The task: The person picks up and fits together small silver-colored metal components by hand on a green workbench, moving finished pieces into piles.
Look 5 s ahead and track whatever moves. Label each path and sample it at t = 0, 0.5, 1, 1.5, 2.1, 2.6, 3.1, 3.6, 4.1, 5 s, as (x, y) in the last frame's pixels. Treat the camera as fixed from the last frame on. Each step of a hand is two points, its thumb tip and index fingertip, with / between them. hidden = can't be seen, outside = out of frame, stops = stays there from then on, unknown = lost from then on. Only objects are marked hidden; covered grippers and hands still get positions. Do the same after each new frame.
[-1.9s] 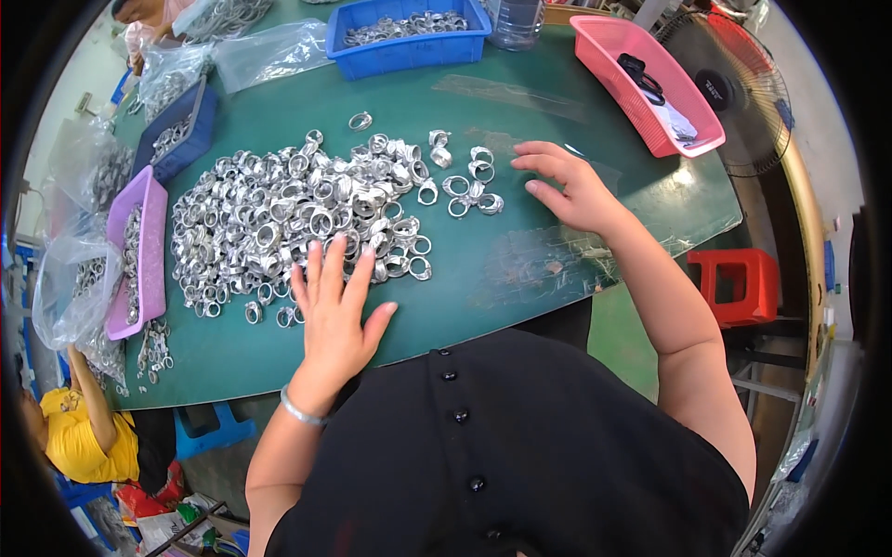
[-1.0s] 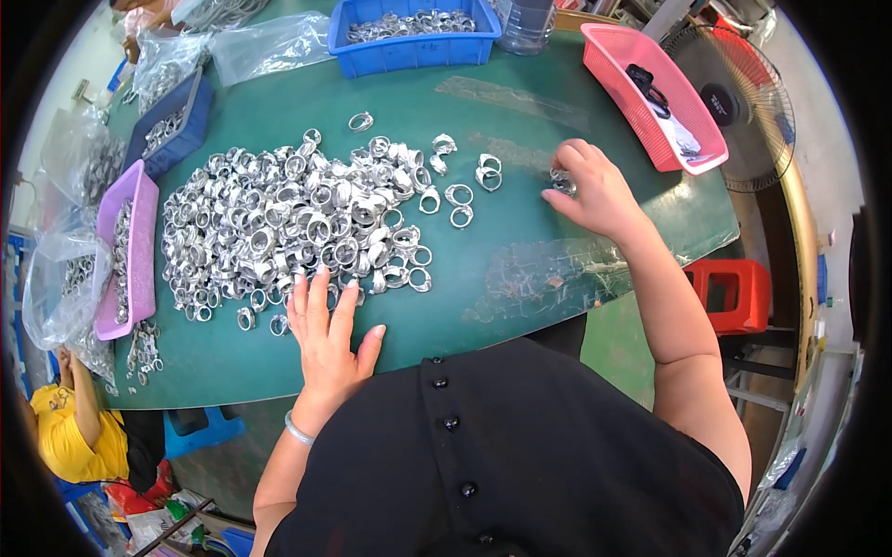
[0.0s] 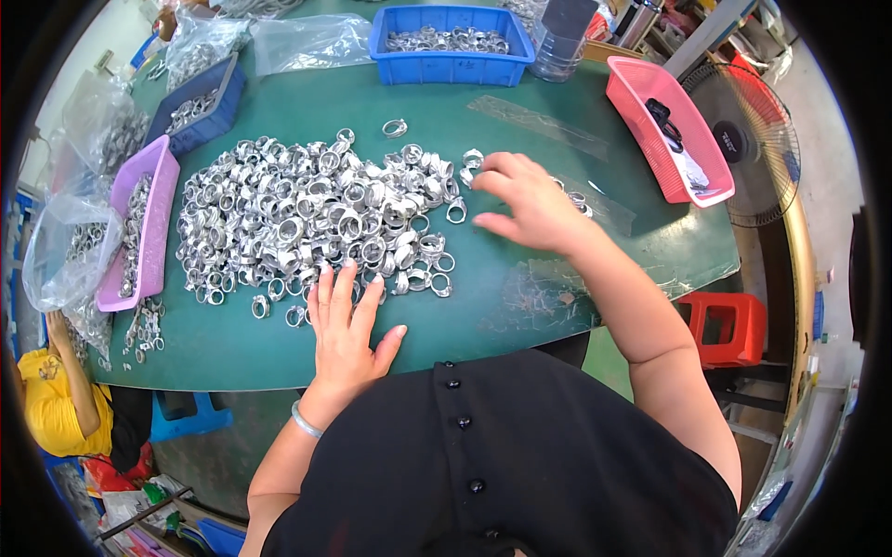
silver metal ring: (456, 210) (477, 199) (546, 179) hidden hidden hidden hidden hidden hidden hidden
silver metal ring: (472, 159) (472, 159) (472, 159) (467, 177) hidden hidden hidden hidden hidden hidden
small bunch of silver rings: hidden hidden hidden hidden (448, 172) (474, 167) hidden hidden hidden hidden
small bunch of silver rings: hidden hidden hidden hidden hidden hidden (436, 186) (471, 186) hidden hidden
right hand: (487, 218)/(485, 189) (476, 203)/(471, 189) (543, 189)/(549, 175) (465, 192)/(469, 170) (463, 189)/(446, 156) (479, 176)/(471, 160) (449, 208)/(441, 172) (470, 198)/(463, 178) (461, 172)/(429, 140) (527, 169)/(521, 163)

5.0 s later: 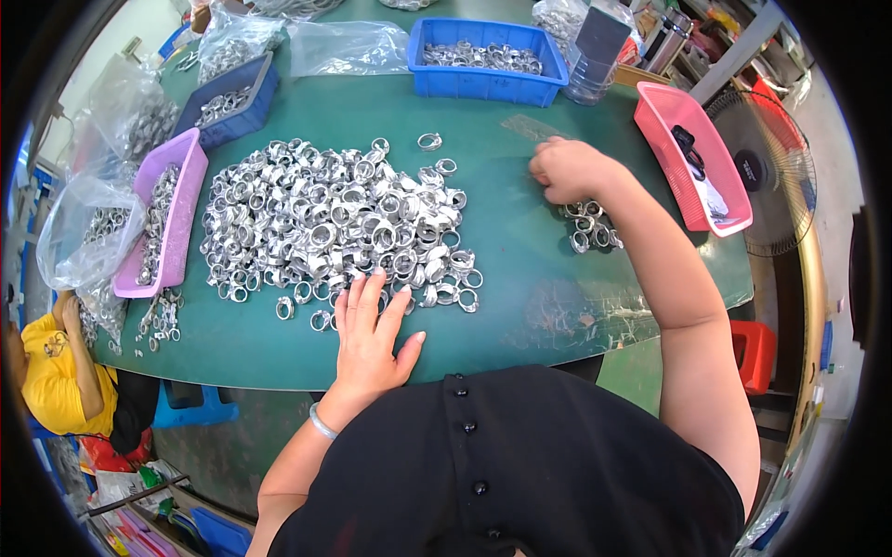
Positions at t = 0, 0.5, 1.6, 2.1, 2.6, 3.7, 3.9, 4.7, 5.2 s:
silver metal ring: (429, 141) (454, 149) hidden hidden hidden hidden hidden hidden hidden
silver metal ring: hidden hidden (458, 261) (485, 246) hidden hidden hidden hidden hidden
silver metal ring: hidden hidden hidden (477, 264) (477, 264) (499, 264) (544, 241) hidden hidden
right hand: (554, 190)/(548, 184) (474, 171)/(465, 162) (464, 281)/(456, 255) (497, 251)/(480, 241) (503, 283)/(507, 243) (504, 267)/(504, 257) (547, 246)/(549, 232) (446, 294)/(428, 280) (454, 294)/(441, 285)

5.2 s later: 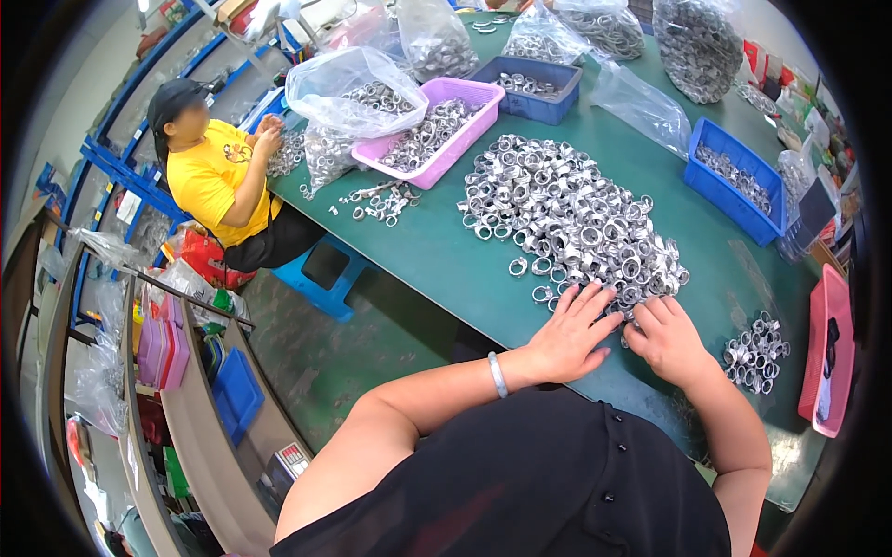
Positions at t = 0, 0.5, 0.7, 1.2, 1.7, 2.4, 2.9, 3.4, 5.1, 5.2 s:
silver metal ring: (629, 334) (630, 356) (643, 356) (705, 330) (726, 326) hidden hidden hidden hidden hidden
silver metal ring: hidden hidden hidden hidden hidden hidden (646, 310) (684, 338) hidden hidden
right hand: (639, 343)/(635, 330) (644, 360)/(640, 348) (659, 361)/(653, 349) (718, 332)/(715, 323) (738, 332)/(735, 325) (720, 329)/(720, 316) (649, 317)/(655, 311) (692, 340)/(695, 337) (692, 279)/(697, 274) (698, 280)/(703, 271)

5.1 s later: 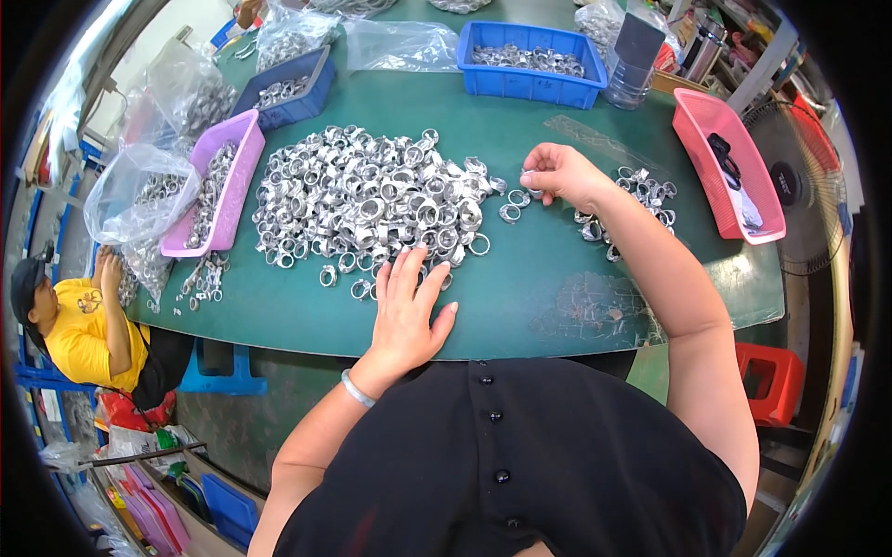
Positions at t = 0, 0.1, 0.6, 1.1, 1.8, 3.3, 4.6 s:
small bunch of silver rings: (493, 185) (493, 185) (493, 185) (493, 185) (504, 167) hidden hidden
right hand: (520, 180)/(523, 172) (528, 178)/(530, 166) (536, 210)/(537, 183) (529, 199)/(512, 162) (518, 176)/(496, 153) (511, 196)/(488, 158) (524, 174)/(504, 156)

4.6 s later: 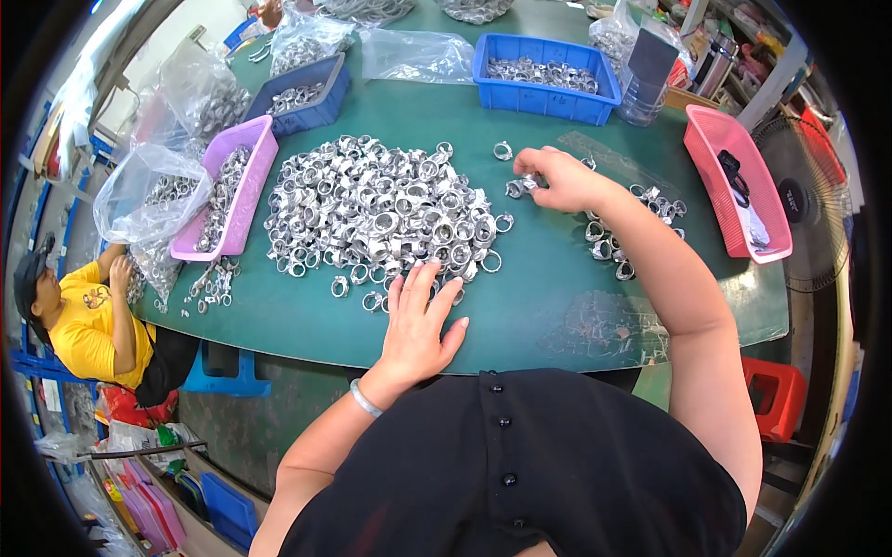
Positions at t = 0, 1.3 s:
right hand: (536, 190)/(517, 172) (569, 173)/(568, 157)

